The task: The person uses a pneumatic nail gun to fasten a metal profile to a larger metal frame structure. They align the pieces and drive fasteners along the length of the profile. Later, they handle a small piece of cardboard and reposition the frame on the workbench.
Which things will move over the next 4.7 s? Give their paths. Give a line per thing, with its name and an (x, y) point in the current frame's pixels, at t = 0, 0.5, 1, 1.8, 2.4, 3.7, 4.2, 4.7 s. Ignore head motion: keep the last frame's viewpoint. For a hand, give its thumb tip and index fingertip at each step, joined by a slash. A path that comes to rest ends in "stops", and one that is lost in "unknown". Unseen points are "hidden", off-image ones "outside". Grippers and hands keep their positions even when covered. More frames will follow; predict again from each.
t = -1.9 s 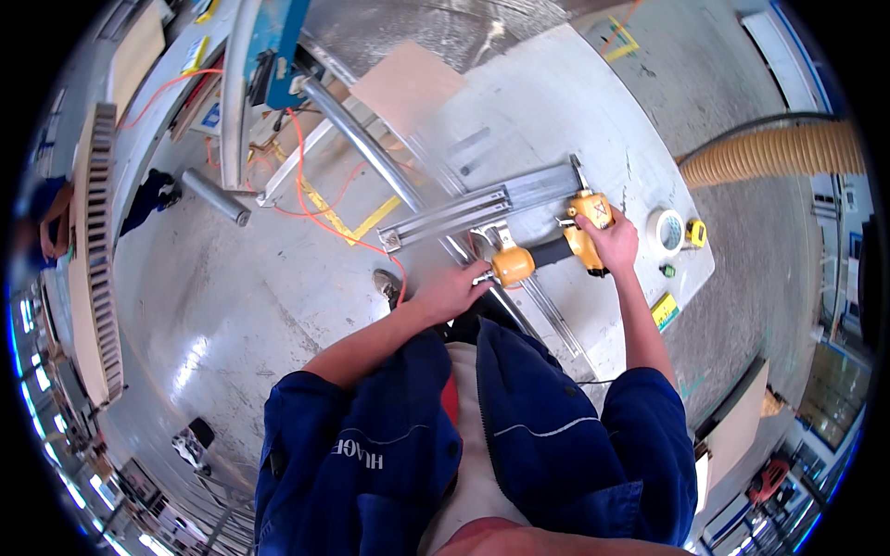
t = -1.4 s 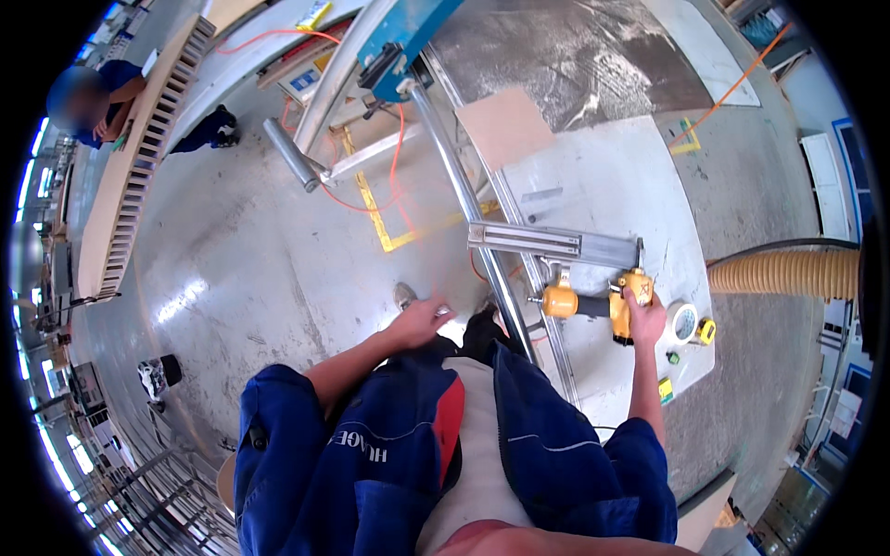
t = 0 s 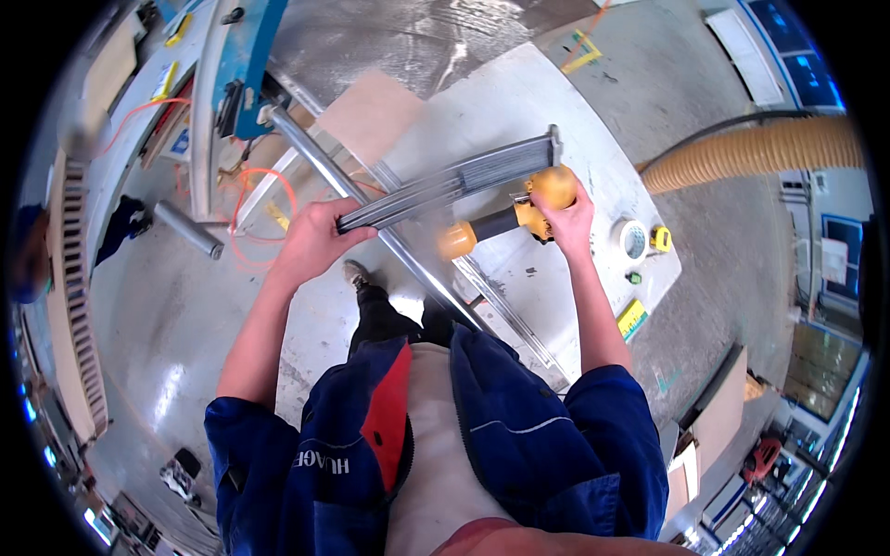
yellow pneumatic nail gun: (489, 202) (488, 228) (482, 224) (478, 240) (478, 241) (469, 235) (475, 232) (476, 246)
strip of nails: (439, 170) (439, 170) (439, 170) (439, 170) (450, 137) hidden hidden hidden
left hand: (372, 235)/(365, 221) (409, 261)/(394, 250) (399, 242)/(391, 229) (418, 167)/(421, 161) (426, 142)/(423, 134) (481, 270)/(480, 248) (495, 269)/(500, 247) (491, 282)/(494, 267)
right hand: (534, 197)/(561, 172) (538, 222)/(566, 183) (542, 228)/(549, 213) (524, 257)/(532, 243) (516, 261)/(521, 238) (581, 297)/(562, 225) (541, 259)/(564, 234) (534, 261)/(558, 245)

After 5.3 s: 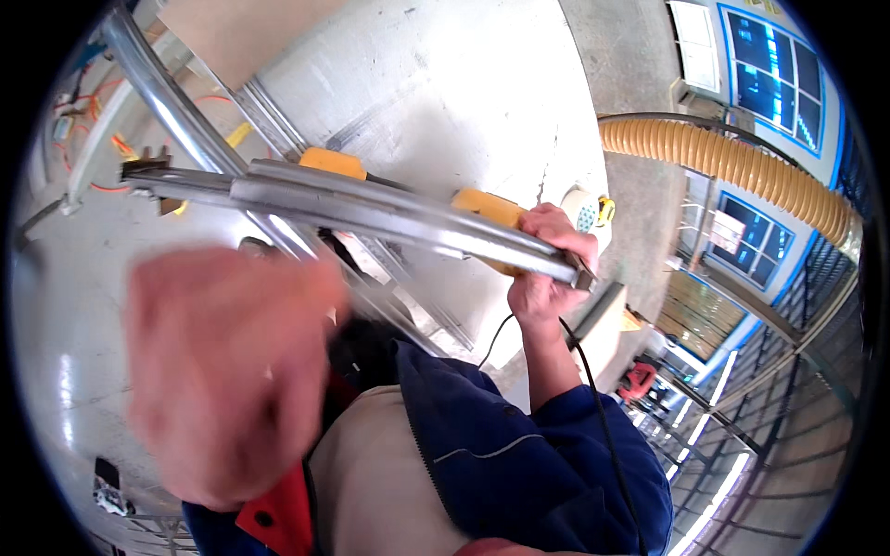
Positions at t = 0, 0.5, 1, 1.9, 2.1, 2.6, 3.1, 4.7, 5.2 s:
yellow pneumatic nail gun: (396, 211) (431, 206) (643, 462) hidden hidden hidden hidden hidden hidden
left hand: (319, 277)/(348, 251) (395, 230)/(380, 172) outside/(461, 550) unknown
right hand: (522, 260)/(545, 238) (443, 235)/(505, 181) (744, 296)/(737, 203) unknown

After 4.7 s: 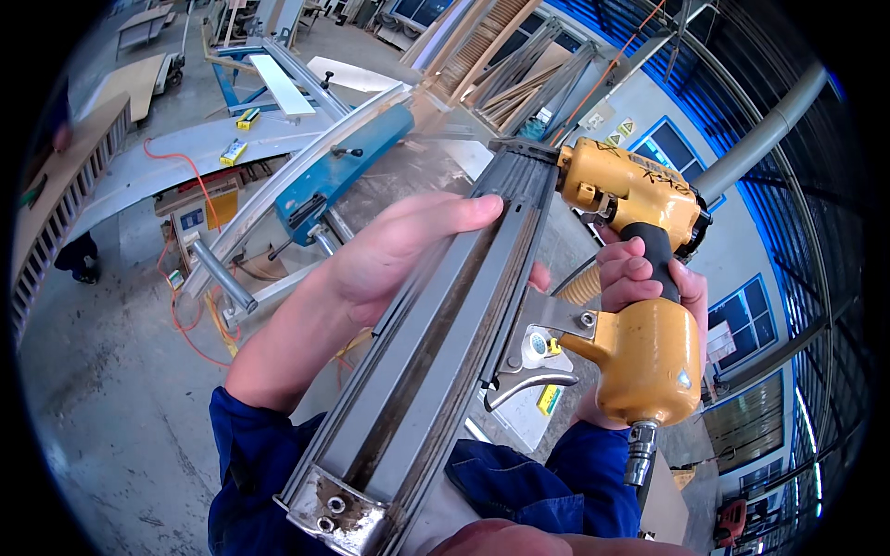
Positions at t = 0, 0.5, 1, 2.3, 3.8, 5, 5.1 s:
yellow pneumatic nail gun: (549, 278) (563, 282) (549, 278) (548, 280) (519, 251) (451, 364) (446, 370)
left hand: (494, 190)/(541, 235) (482, 193)/(532, 229) (483, 195)/(529, 232) (473, 199)/(521, 232) (456, 242)/(480, 233) (381, 358)/(395, 328) (380, 360)/(396, 327)
right hand: (686, 267)/(613, 222) (692, 264)/(631, 226) (686, 262)/(623, 226) (679, 259)/(628, 233) (578, 267)/(549, 233) (434, 377)/(448, 351) (435, 377)/(449, 353)

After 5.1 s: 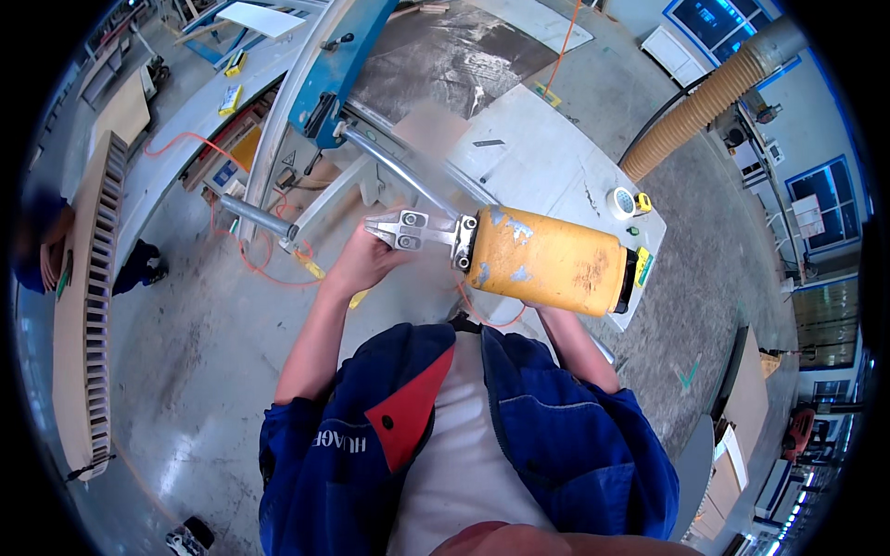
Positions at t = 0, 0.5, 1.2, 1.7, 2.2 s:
yellow pneumatic nail gun: (503, 254) (505, 264) (496, 223) (468, 239) (466, 274)
left hand: (420, 259)/(428, 216) (428, 254)/(444, 218) (416, 271)/(405, 248) (408, 281)/(383, 288) (402, 305)/(385, 280)
right hand: (496, 261)/(506, 230) (501, 271)/(505, 245) (507, 267)/(500, 225) (496, 245)/(494, 235) (480, 271)/(481, 277)

